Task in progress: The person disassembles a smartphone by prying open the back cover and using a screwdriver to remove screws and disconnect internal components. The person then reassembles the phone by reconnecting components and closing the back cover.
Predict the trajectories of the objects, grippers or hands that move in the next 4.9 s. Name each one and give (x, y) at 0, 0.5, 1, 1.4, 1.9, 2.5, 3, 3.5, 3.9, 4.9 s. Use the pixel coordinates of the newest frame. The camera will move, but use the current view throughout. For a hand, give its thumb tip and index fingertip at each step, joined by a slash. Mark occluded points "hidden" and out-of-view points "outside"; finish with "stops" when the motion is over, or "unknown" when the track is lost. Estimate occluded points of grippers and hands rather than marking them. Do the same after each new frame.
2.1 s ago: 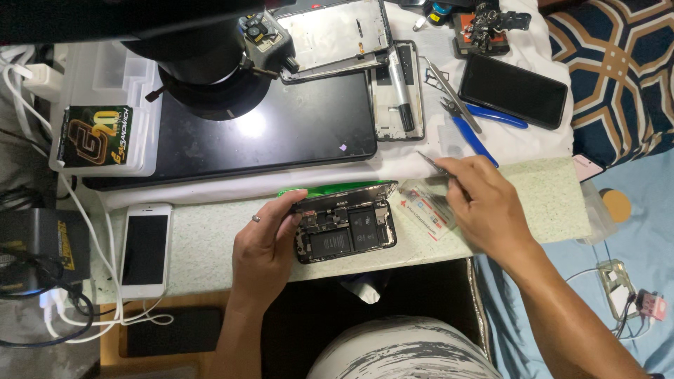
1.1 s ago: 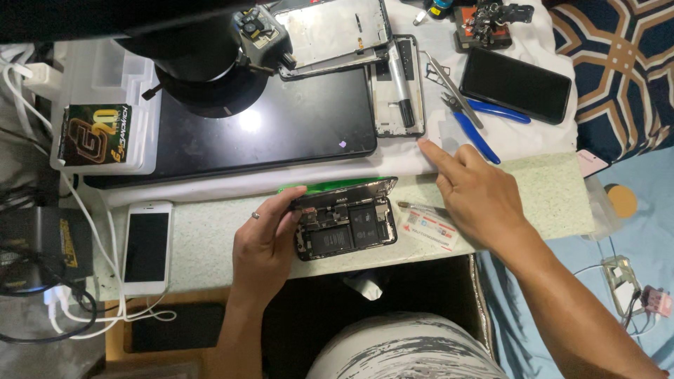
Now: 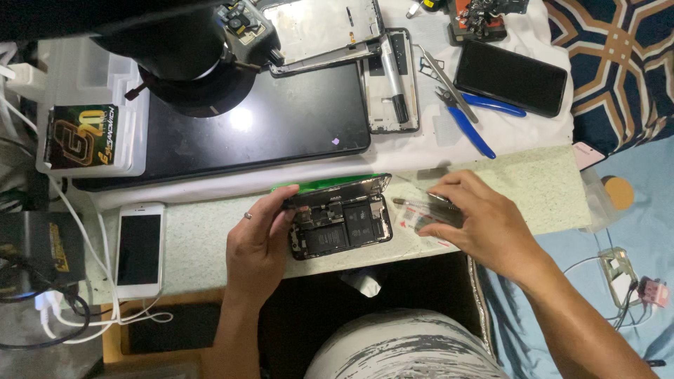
opened smartphone with hinged display: (339, 215) (340, 214) (339, 215) (339, 217) (341, 216) (341, 218) (335, 217) (324, 223) (323, 225) (308, 233)
precision screwdriver with red cap: (434, 196) (439, 194) (439, 204) (441, 202) (491, 170) hidden hidden (493, 83) (388, 216) (321, 230)
small clear plastic case with red and white label: (425, 223) (433, 223) (440, 221) (439, 219) (474, 187) (431, 17) (429, 32) (414, 42) stops
slim metal pen brush: (421, 206) (423, 208) (426, 218) (427, 217) (470, 194) (451, 55) (429, 47) (416, 55) stops
left hand: (292, 213)/(294, 188) (294, 213)/(296, 187) (293, 214)/(297, 189) (291, 215)/(295, 188) (294, 213)/(297, 189) (295, 214)/(297, 190) (293, 213)/(297, 188) (282, 215)/(283, 190) (280, 217)/(283, 191) (277, 220)/(279, 198)
right hand: (423, 234)/(433, 193) (434, 223)/(440, 210) (442, 227)/(442, 218) (439, 227)/(446, 222) (470, 206)/(469, 191) (434, 43)/(453, 20) (440, 26)/(466, 16) (498, 95)/(483, 84) (402, 225)/(383, 216) (314, 241)/(307, 225)

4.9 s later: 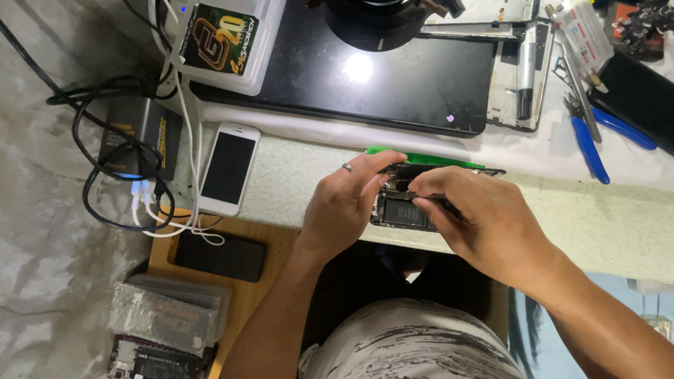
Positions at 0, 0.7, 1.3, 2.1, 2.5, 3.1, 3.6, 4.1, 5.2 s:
opened smartphone with hinged display: (413, 197) (406, 201) (402, 202) (396, 206) stops
precision screwdriver with red cap: (434, 198) (424, 197) (415, 194) hidden hidden hidden hidden hidden hidden
right hand: (420, 207)/(422, 189) (408, 205)/(412, 189) (404, 202)/(410, 187) (410, 200)/(401, 192) (397, 201)/(400, 187) (399, 206)/(396, 188) (407, 201)/(399, 189) (404, 200)/(399, 192) (397, 200)/(404, 190)

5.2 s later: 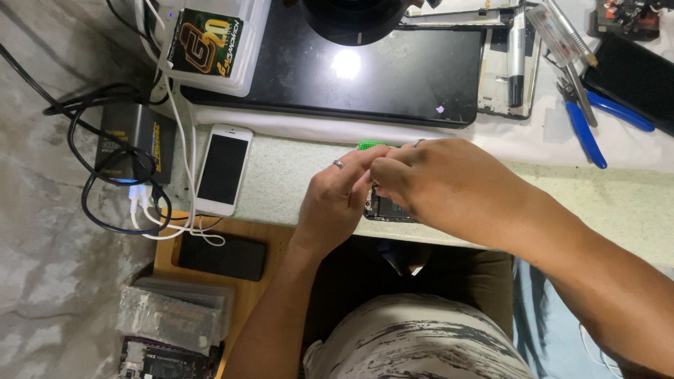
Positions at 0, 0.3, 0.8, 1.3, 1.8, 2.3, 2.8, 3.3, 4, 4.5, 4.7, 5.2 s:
opened smartphone with hinged display: (389, 205) (389, 205) (388, 206) (389, 207) (393, 204) (413, 191) (427, 187) (432, 190) (432, 187) (435, 186) (430, 185) (417, 182)
precision screwdriver with red cap: hidden hidden hidden hidden hidden (448, 177) (561, 167) (609, 162) (596, 156) (588, 152) (603, 182) (437, 200)
left hand: (371, 170)/(385, 148) (366, 172)/(385, 147) (363, 174)/(384, 148) (368, 171)/(384, 147) (370, 171)/(386, 150) (371, 170)/(387, 150) (381, 169)/(394, 147) (384, 172)/(397, 151) (384, 172)/(398, 152) (386, 169)/(400, 147) (385, 168)/(398, 145) (375, 168)/(389, 144)
right hand: (390, 197)/(396, 186) (399, 192)/(391, 189) (387, 195)/(387, 188) (387, 197)/(399, 185) (402, 191)/(386, 184) (431, 192)/(429, 176) (560, 167)/(572, 164) (608, 162)/(617, 160) (578, 159)/(568, 124) (598, 170)/(585, 141) (571, 184)/(576, 171) (422, 205)/(424, 187)

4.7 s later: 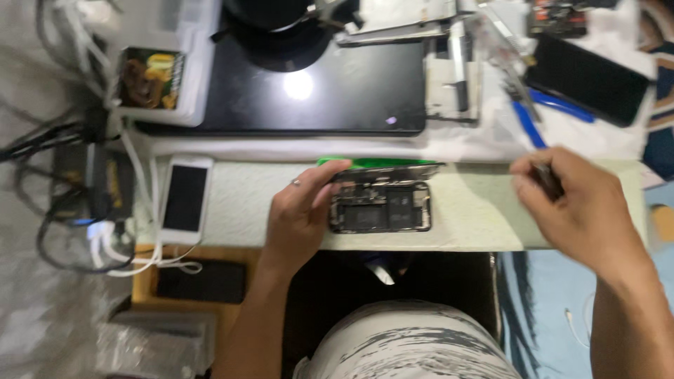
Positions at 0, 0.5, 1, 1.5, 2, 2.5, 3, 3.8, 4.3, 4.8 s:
opened smartphone with hinged display: (381, 197) (368, 196) (360, 195) stops
precision screwdriver with red cap: (546, 177) (393, 210) (384, 207) (378, 205) (380, 210) (380, 209) (381, 207) (381, 208) (386, 202) (386, 202)
right hand: (517, 181)/(521, 168) (379, 216)/(379, 198) (373, 213)/(376, 199) (367, 211)/(373, 201) (371, 211)/(375, 201) (372, 212)/(376, 201) (372, 211)/(376, 199) (372, 213)/(378, 202) (376, 212)/(381, 201) (376, 208)/(382, 198)

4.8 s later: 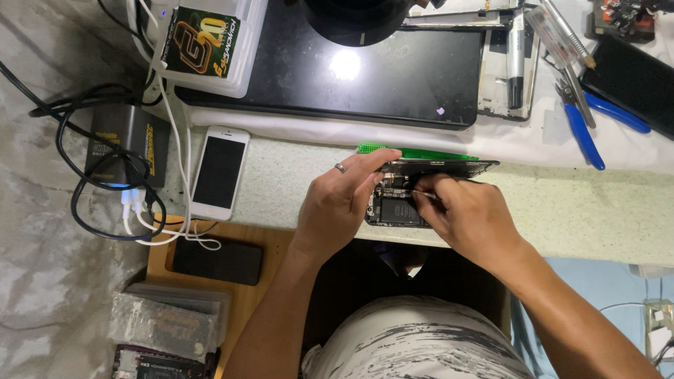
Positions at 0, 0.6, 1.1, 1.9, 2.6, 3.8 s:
precision screwdriver with red cap: (429, 196) (426, 198) (425, 200) (422, 198) (459, 192) (435, 208)
left hand: (377, 174)/(394, 152) (376, 172)/(393, 153) (378, 175)/(394, 150) (378, 191)/(397, 155) (375, 184)/(394, 153) (374, 183)/(395, 151)
right hand: (417, 201)/(425, 191) (414, 200)/(423, 192) (405, 193)/(416, 188) (401, 191)/(416, 188) (439, 195)/(438, 179) (420, 209)/(416, 195)

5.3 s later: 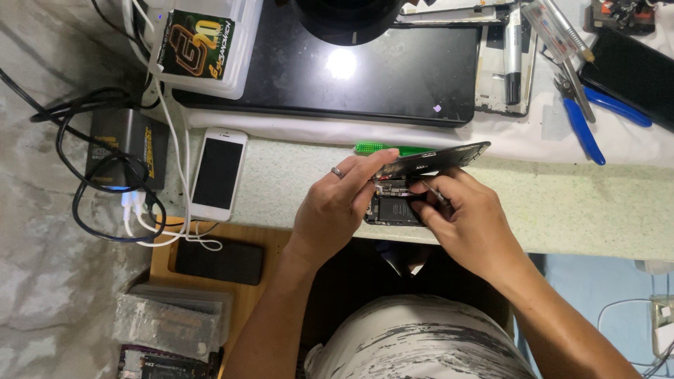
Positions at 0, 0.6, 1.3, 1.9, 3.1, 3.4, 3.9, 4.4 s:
opened smartphone with hinged display: (413, 181) (413, 175) (414, 174) (414, 172) (416, 168) (417, 167) (430, 188) (426, 189)
precision screwdriver with red cap: (439, 200) (410, 206) (408, 201) (404, 201) (396, 199) (395, 198) (528, 197) (509, 179)
left hand: (372, 183)/(391, 150) (374, 184)/(392, 151) (374, 185)/(391, 151) (373, 185)/(391, 150) (375, 184)/(390, 149) (375, 183)/(390, 150) (382, 184)/(397, 151) (386, 185)/(397, 151)
right hand: (419, 207)/(418, 191) (397, 206)/(391, 185) (398, 202)/(396, 190) (396, 203)/(394, 188) (388, 201)/(393, 193) (388, 200)/(393, 192) (512, 195)/(499, 176) (506, 187)/(510, 172)

